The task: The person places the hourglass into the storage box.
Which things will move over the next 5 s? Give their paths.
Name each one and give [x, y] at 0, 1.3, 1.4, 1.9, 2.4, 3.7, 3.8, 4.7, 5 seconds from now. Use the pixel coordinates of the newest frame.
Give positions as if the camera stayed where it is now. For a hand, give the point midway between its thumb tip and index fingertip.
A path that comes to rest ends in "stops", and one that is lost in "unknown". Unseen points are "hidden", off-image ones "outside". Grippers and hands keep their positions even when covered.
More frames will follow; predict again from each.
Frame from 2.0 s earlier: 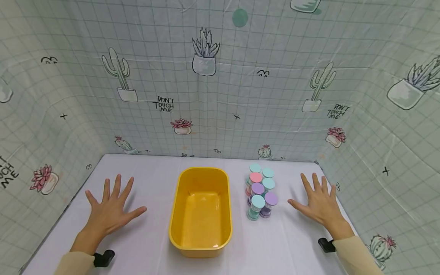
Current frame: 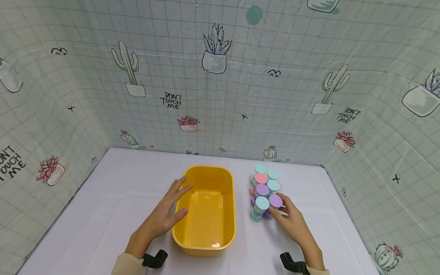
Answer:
purple hourglass: [272, 206] [285, 200] [284, 198] [261, 183] [220, 178] [198, 192] stops
right hand: [273, 199] [285, 193] [284, 192] [260, 178] [221, 175] [198, 189] [199, 188] [245, 179] [269, 189]

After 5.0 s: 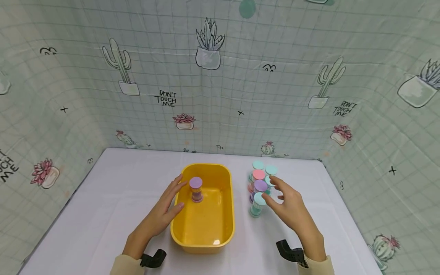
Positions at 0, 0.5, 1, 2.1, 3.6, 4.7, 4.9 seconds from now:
mint green hourglass: [258, 205] [258, 205] [258, 204] [253, 199] [215, 182] [210, 187] [210, 189]
right hand: [267, 186] [265, 195] [258, 197] [254, 194] [215, 179] [210, 185] [210, 186]

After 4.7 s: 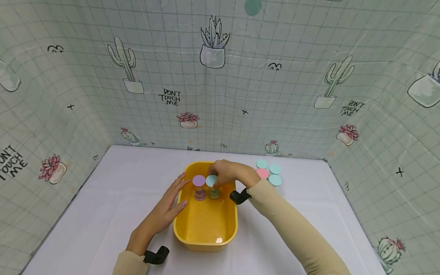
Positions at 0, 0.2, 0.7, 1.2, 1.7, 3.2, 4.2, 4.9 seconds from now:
mint green hourglass: [274, 182] [274, 182] [274, 182] [274, 182] [274, 182] [273, 186] [278, 175] [235, 177]
right hand: [213, 184] [213, 185] [214, 182] [227, 171] [265, 175] [276, 181] [280, 170] [236, 173]

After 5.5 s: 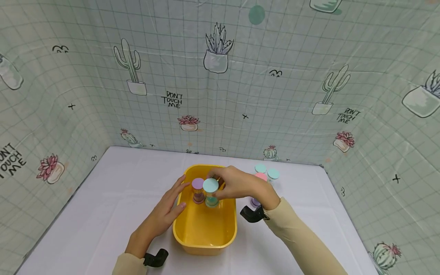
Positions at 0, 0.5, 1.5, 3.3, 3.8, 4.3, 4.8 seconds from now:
mint green hourglass: [212, 192] [200, 204] stops
purple hourglass: [256, 201] [256, 201] [256, 201] [263, 192] [263, 192] [262, 191] [256, 177]
right hand: [212, 188] [201, 198] [204, 193] [262, 186] [262, 187] [259, 185] [253, 173]

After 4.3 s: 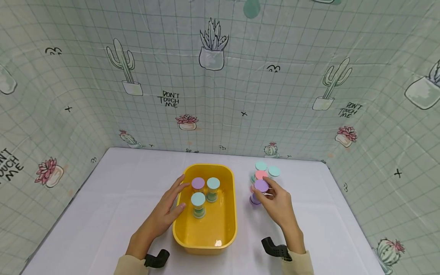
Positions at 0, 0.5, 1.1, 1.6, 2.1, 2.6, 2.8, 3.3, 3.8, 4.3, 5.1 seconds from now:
purple hourglass: [259, 192] [253, 179] [227, 180] [217, 190] [216, 197] [214, 204] stops
right hand: [259, 184] [251, 172] [225, 175] [214, 187] [214, 196] [213, 203] [213, 203] [213, 202] [212, 202] [212, 200] [215, 183]

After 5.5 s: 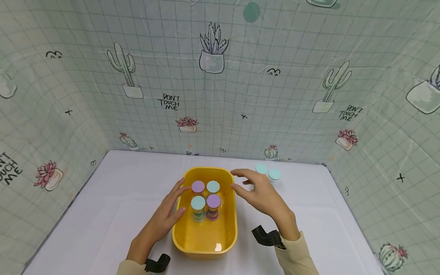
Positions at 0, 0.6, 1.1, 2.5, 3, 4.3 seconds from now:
right hand: [233, 179] [258, 179] [272, 177] [273, 173] [273, 173] [278, 170]

